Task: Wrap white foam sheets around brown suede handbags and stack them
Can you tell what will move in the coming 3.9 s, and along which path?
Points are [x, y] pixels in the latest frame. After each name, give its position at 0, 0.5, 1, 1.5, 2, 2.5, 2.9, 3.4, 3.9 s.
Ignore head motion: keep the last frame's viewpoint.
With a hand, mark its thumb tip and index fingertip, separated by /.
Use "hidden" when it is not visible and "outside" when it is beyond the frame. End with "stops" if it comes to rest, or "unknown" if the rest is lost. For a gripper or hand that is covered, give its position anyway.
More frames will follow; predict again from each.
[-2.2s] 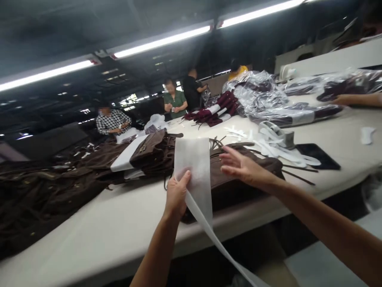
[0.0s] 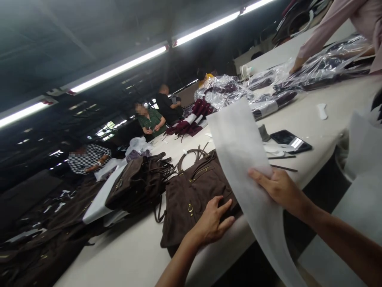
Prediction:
long white foam strip: [254, 187] [222, 203] [221, 198] [221, 198] [219, 195] [229, 200] [235, 221] [243, 230] [243, 232]
left hand: [232, 219]/[232, 200] [196, 182]/[203, 185] [204, 165]/[201, 159] [199, 166]/[196, 163] [200, 166]/[200, 162] [209, 174]/[203, 166] [212, 178]/[213, 176] [243, 218]/[233, 189] [238, 217]/[227, 192]
right hand: [246, 170]/[246, 176] [197, 160]/[199, 160] [201, 161]/[201, 157] [202, 165]/[203, 160] [197, 164]/[196, 160] [202, 164]/[200, 163] [239, 189]/[234, 188] [249, 193]/[249, 197] [248, 203]/[248, 205]

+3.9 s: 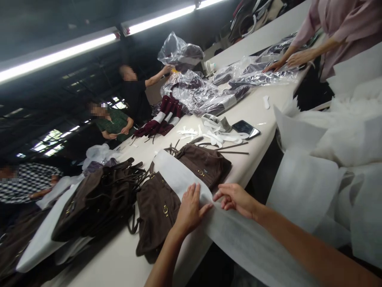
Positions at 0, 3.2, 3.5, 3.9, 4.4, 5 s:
long white foam strip: [215, 217] [89, 213] [179, 208] [195, 215] [199, 214] [193, 200]
brown suede handbag: [179, 190] [143, 202] [180, 205] [192, 213] [184, 219] [184, 219]
left hand: [210, 205]/[198, 185] [81, 234]/[82, 233] unknown
right hand: [214, 191]/[215, 192] [152, 131]/[148, 129] [151, 147]/[145, 146] [166, 172]/[166, 155] [165, 171]/[163, 157] [161, 168]/[161, 161]

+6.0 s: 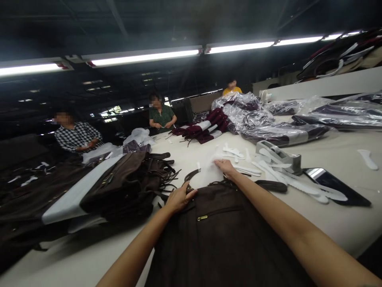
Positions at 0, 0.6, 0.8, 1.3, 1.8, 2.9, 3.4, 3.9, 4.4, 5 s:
long white foam strip: [209, 171] [194, 170] [224, 217] [229, 228] [229, 215] [228, 238] [245, 257] [228, 246] [237, 258] [246, 270]
brown suede handbag: [224, 235] [246, 278] outside stops
left hand: [196, 191]/[190, 183] [209, 196]/[208, 186] [215, 217]/[219, 205] [217, 230]/[225, 218] [212, 233]/[224, 215] [219, 197]/[215, 202] [228, 251]/[236, 240] [221, 277]/[233, 280] outside outside
right hand: [211, 161]/[212, 165] [213, 187]/[213, 188] [263, 253]/[238, 227] outside outside [255, 240]/[249, 234] outside [225, 224]/[240, 236] [235, 242]/[243, 252] outside

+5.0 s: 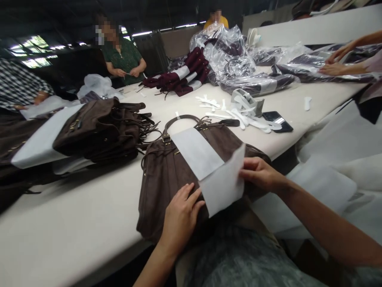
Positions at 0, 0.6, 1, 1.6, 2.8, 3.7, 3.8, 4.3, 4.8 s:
long white foam strip: [209, 170] [227, 207] [227, 207] [227, 207] [227, 207] [170, 113] [171, 113] [180, 100] [178, 112]
brown suede handbag: [197, 182] [206, 169] [201, 154] [198, 148] [194, 152] stops
left hand: [200, 201]/[202, 190] [193, 211]/[196, 200] [182, 172]/[187, 170] [162, 189]/[174, 177] [197, 178]/[201, 160] [194, 173]/[200, 161] [194, 174]/[200, 161] [194, 179]/[200, 160] [197, 175]/[201, 160]
right hand: [238, 174]/[233, 177] [255, 193]/[238, 187] [231, 154]/[229, 159] [242, 158]/[227, 153] [247, 158]/[241, 153] [176, 120]/[181, 118] [177, 116]/[181, 117] [185, 110]/[187, 110] [189, 126]/[190, 122]

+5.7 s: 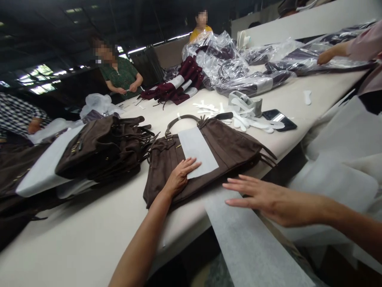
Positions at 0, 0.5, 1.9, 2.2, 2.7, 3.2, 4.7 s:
long white foam strip: [199, 153] [201, 161] [199, 161] [200, 162] [199, 161] [201, 158] [202, 158]
left hand: [187, 175]/[200, 164] [195, 175]/[202, 170] [192, 174]/[196, 183] [192, 166]/[194, 175] [191, 166]/[191, 154] [207, 158]/[200, 152] [211, 162]/[204, 151]
right hand: [256, 203]/[228, 204] [193, 141]/[202, 148] [197, 145]/[203, 144] [199, 146]/[202, 147] [204, 149]/[206, 138] [206, 148]/[207, 139] [248, 157]/[235, 150]

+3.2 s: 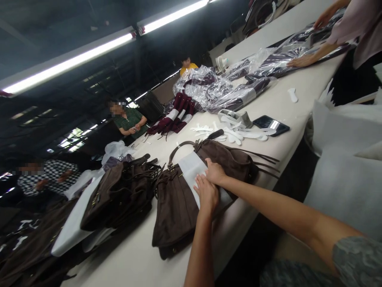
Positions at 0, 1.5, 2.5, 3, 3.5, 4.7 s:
long white foam strip: [204, 182] [205, 183] [203, 183] [202, 179] [198, 177] [205, 185]
left hand: [209, 182]/[202, 176] [214, 185]/[206, 175] [214, 186]/[206, 175] [213, 186]/[207, 175] [212, 187]/[207, 176] [217, 184]/[208, 174]
right hand: [206, 171]/[206, 161] [248, 172]/[234, 168] [211, 153]/[208, 150] [244, 115]/[241, 115] [236, 112]/[240, 115] [206, 141]/[209, 142]

